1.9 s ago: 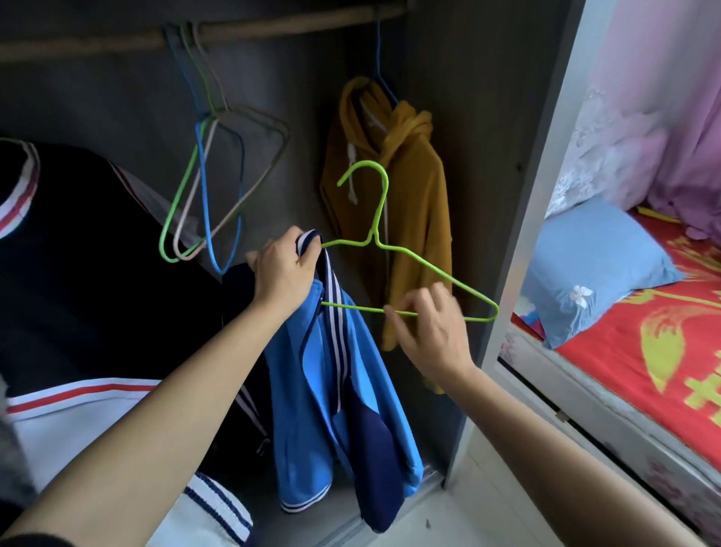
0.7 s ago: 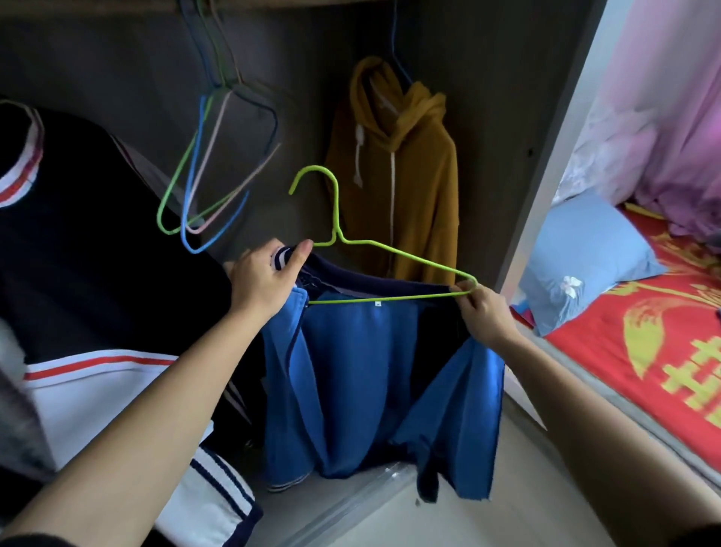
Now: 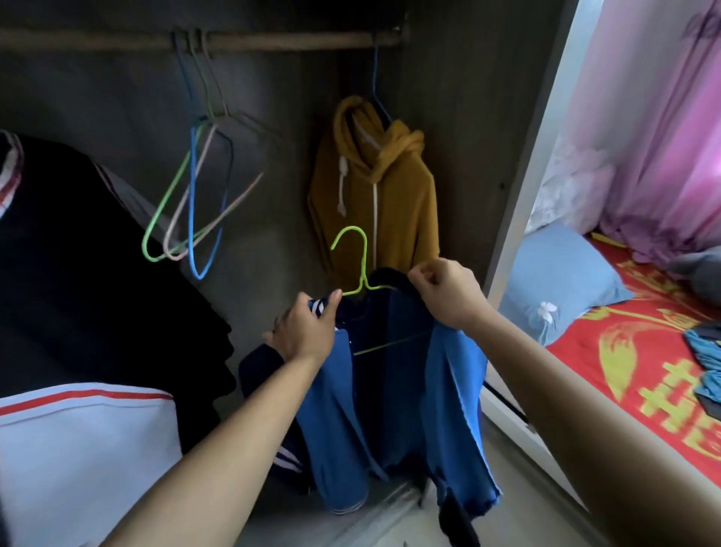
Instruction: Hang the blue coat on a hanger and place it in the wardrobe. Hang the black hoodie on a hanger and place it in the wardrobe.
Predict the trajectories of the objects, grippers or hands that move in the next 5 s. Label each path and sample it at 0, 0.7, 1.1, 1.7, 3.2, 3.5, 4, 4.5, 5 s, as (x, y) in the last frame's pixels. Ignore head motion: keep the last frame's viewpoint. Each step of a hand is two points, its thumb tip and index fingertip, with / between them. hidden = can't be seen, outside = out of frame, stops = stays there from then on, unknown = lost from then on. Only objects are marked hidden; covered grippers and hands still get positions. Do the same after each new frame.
blue jacket with striped navy sleeves: (389, 395) (372, 378) (368, 378) (365, 365) (349, 228) (323, 257) (323, 257) (323, 257) hidden
lime green hanger: (365, 293) (365, 262) (359, 245) (353, 193) (335, 100) (323, 110) (323, 110) hidden hidden
left hand: (336, 289)/(315, 314) (297, 215)/(292, 245) (305, 222)/(304, 251) (311, 209)/(310, 198) (277, 106)/(269, 65) (316, 212)/(304, 168) (387, 351)/(376, 302) outside unknown
right hand: (409, 272)/(412, 277) (396, 285)/(405, 260) (396, 249)/(418, 267) (392, 186)/(391, 186) (354, 126)/(370, 123) (372, 242)/(387, 212) (475, 387)/(507, 349) unknown

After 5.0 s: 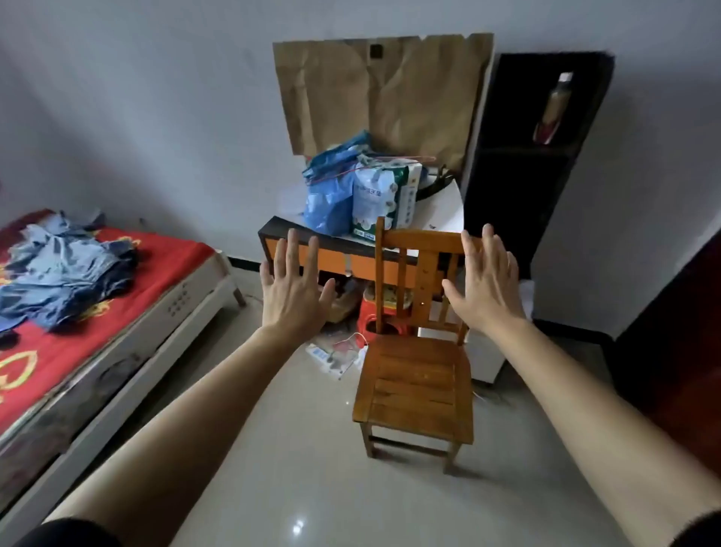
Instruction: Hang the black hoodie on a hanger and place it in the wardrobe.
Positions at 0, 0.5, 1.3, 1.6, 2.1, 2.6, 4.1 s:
left hand: (335, 277)/(311, 236) (257, 285)/(239, 249) (56, 269)/(21, 255) outside outside outside outside
right hand: (446, 280)/(471, 231) (355, 299)/(370, 253) (153, 251)/(150, 219) (73, 271)/(57, 241) outside outside (58, 383)/(70, 372)

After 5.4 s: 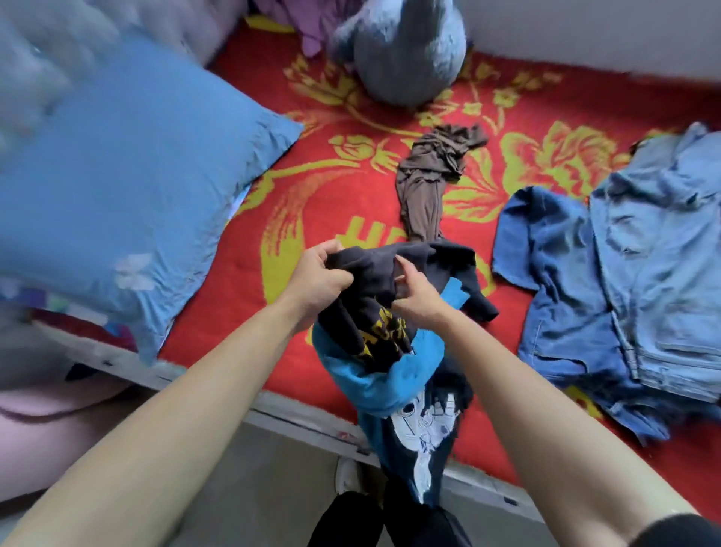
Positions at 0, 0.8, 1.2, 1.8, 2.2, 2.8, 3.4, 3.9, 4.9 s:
black and teal sweatshirt: (394, 338) (184, 344) outside outside hidden hidden hidden hidden hidden
right hand: (393, 305)/(394, 261) (152, 371)/(170, 317) outside/(24, 532) unknown

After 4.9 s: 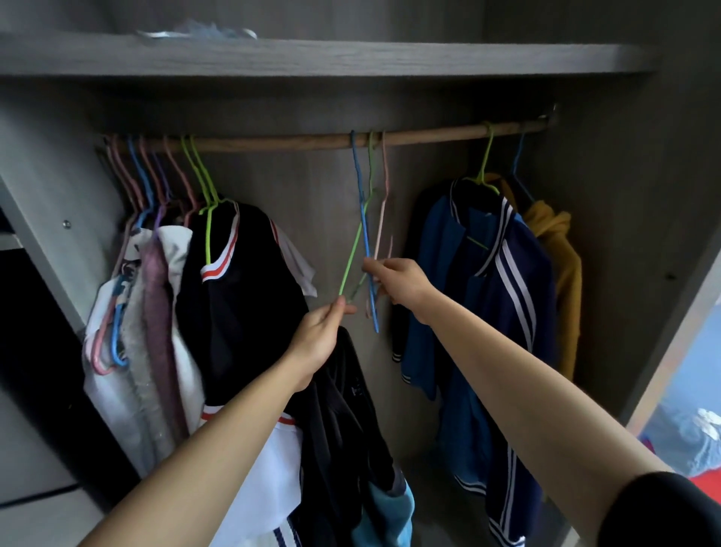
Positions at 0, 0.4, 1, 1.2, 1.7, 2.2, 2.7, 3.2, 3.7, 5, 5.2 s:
black and teal sweatshirt: (351, 451) (344, 453) (356, 451) (359, 461) (351, 472) (356, 509) outside outside outside outside outside
pale pink hanger: (382, 231) (399, 232) (396, 228) (395, 229) (439, 214) (475, 424) outside outside outside (670, 457) (660, 404)
blue hanger: (367, 242) (367, 242) (367, 242) (367, 242) (361, 245) (378, 257) stops
green hanger: (358, 242) (361, 243) (361, 245) (362, 243) (359, 248) (385, 254) stops
left hand: (342, 298)/(360, 309) (337, 300)/(355, 307) (378, 323)/(365, 314) (387, 321)/(365, 318) (341, 312)/(342, 316) (379, 399)/(370, 358) (427, 443)/(441, 411) (442, 427)/(442, 444) (474, 407)/(469, 403) (612, 387)/(587, 386) (632, 362)/(590, 360)
right hand: (367, 259)/(369, 281) (394, 256)/(389, 258) (364, 252)/(362, 256) (363, 247)/(363, 259) (434, 224)/(428, 233) (460, 371)/(466, 371) (461, 503)/(466, 520) (583, 529)/(579, 535) outside (704, 506)/outside outside/(599, 507)

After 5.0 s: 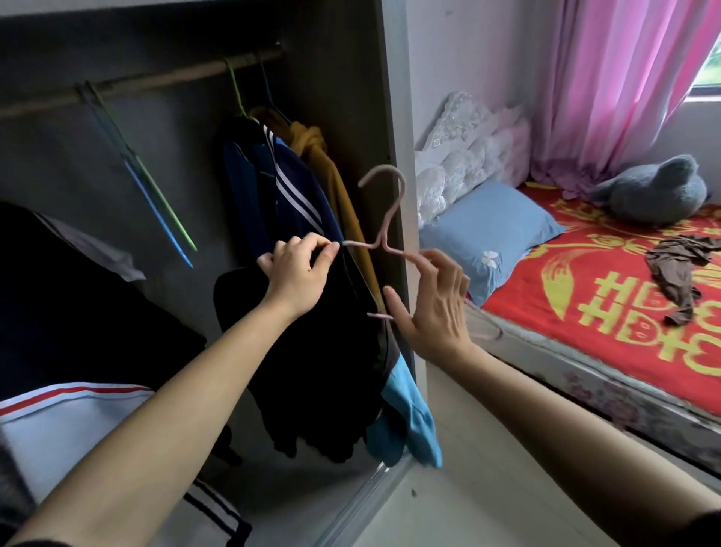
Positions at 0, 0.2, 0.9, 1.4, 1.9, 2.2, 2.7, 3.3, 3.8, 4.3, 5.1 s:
black and teal sweatshirt: (327, 361) (315, 365) (311, 378) (304, 377) (319, 361) (327, 363) (333, 379) (354, 371) (329, 370) (298, 377) (294, 280)
pale pink hanger: (383, 271) (371, 241) (358, 263) (315, 282) (296, 269) (294, 262) (317, 274) (354, 273) (321, 249) (290, 243) (240, 170)
left hand: (332, 240)/(329, 248) (329, 216)/(320, 228) (317, 236)/(305, 248) (286, 271)/(263, 280) (270, 281)/(250, 294) (262, 279)/(248, 286) (282, 284)/(272, 288) (258, 280)/(267, 289) (245, 266)/(255, 272) (228, 257)/(236, 259) (198, 179)/(188, 157)
right hand: (390, 287)/(406, 257) (363, 358)/(359, 321) (348, 348)/(339, 314) (406, 352)/(416, 355) (421, 317)/(430, 312) (415, 294)/(421, 270) (401, 299)/(397, 280) (376, 264)/(386, 268) (346, 240)/(361, 247) (309, 229)/(326, 238) (253, 166)/(252, 170)

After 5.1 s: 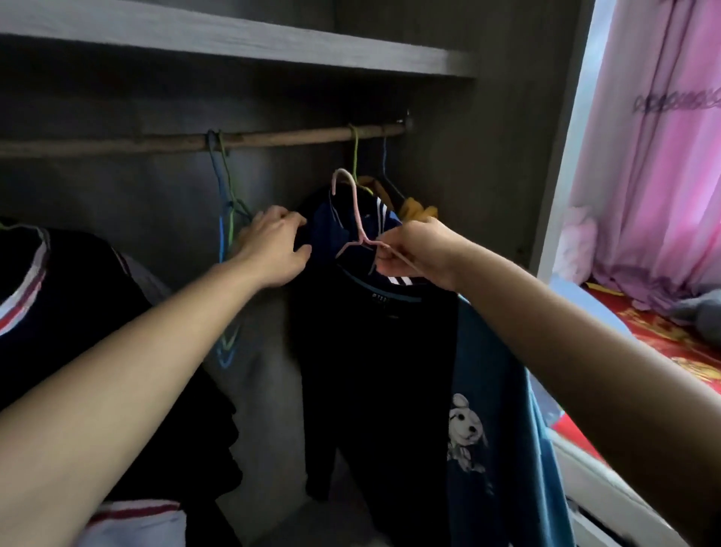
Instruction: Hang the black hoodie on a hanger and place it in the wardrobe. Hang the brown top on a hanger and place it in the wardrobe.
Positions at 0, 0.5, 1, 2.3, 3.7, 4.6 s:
black and teal sweatshirt: (417, 400) (357, 302) (356, 314) (547, 508) hidden hidden
pale pink hanger: (365, 246) (331, 169) (329, 188) hidden hidden hidden
blue hanger: (225, 265) (232, 326) (215, 315) hidden hidden hidden
green hanger: (234, 254) (222, 311) (222, 296) hidden hidden hidden
left hand: (308, 245)/(300, 219) (265, 200)/(264, 136) (263, 193)/(263, 139) outside outside outside
right hand: (382, 244)/(378, 248) (340, 174)/(335, 170) (341, 202)/(336, 199) outside outside outside

